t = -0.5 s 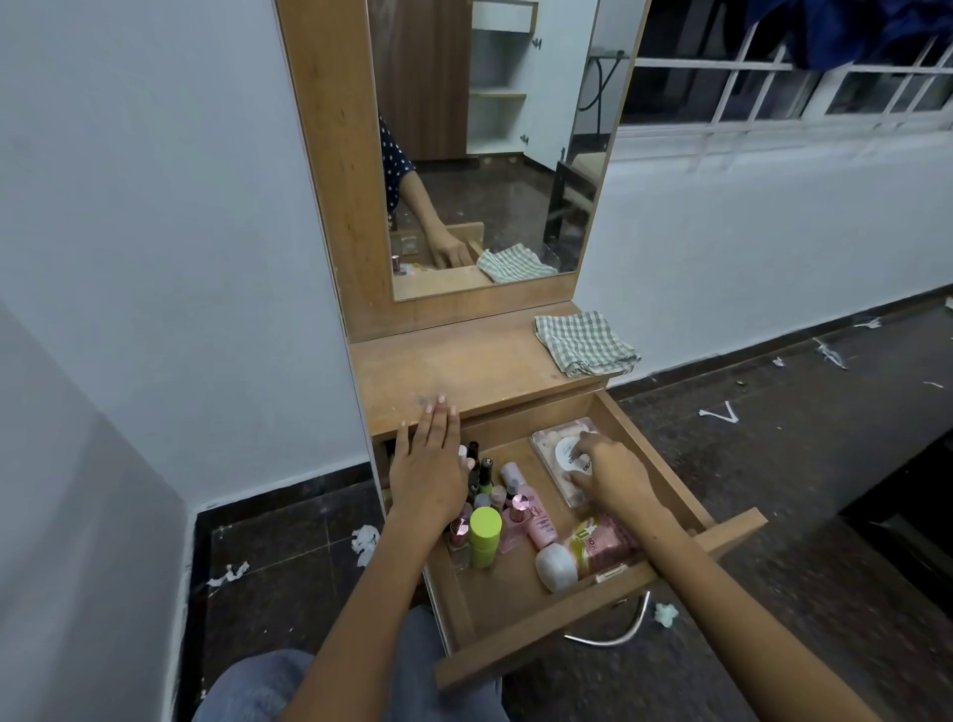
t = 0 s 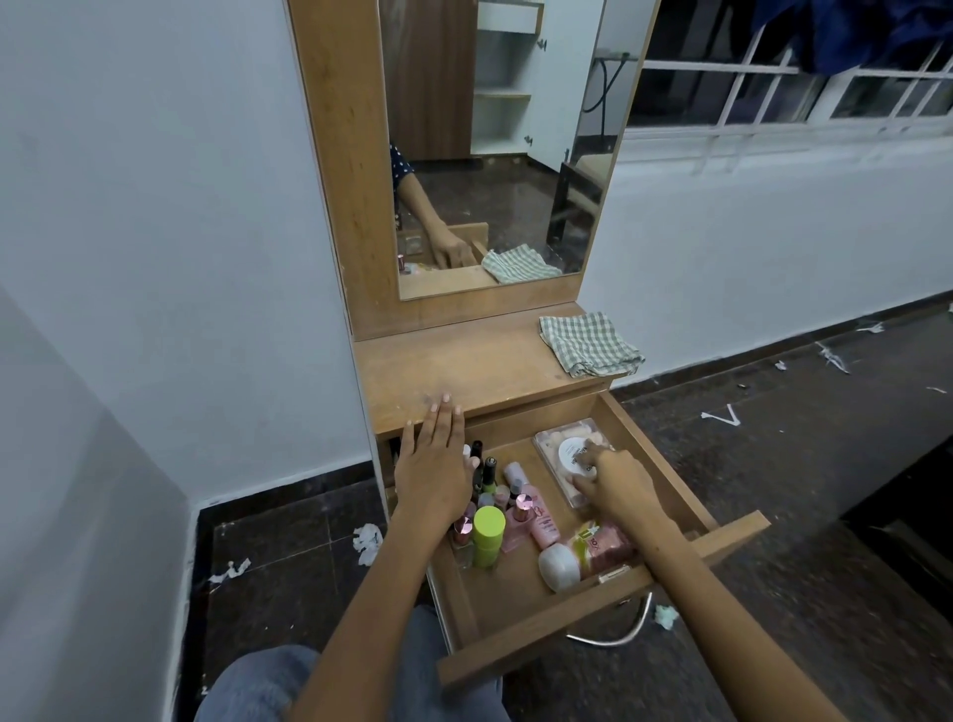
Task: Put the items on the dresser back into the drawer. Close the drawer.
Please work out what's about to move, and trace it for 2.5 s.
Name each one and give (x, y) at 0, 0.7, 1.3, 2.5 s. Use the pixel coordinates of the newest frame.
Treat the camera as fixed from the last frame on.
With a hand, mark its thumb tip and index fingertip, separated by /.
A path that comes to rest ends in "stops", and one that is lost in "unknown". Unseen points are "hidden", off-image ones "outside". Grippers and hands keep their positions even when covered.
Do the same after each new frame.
wooden drawer with metal handle: (606, 604) (606, 604) (606, 604) (504, 439)
left hand: (472, 445)/(454, 395) (507, 458)/(485, 411) (588, 714)/(563, 643) (459, 485)/(445, 434)
right hand: (571, 472)/(576, 457) (606, 459)/(603, 429) (609, 698)/(622, 626) (488, 465)/(504, 425)

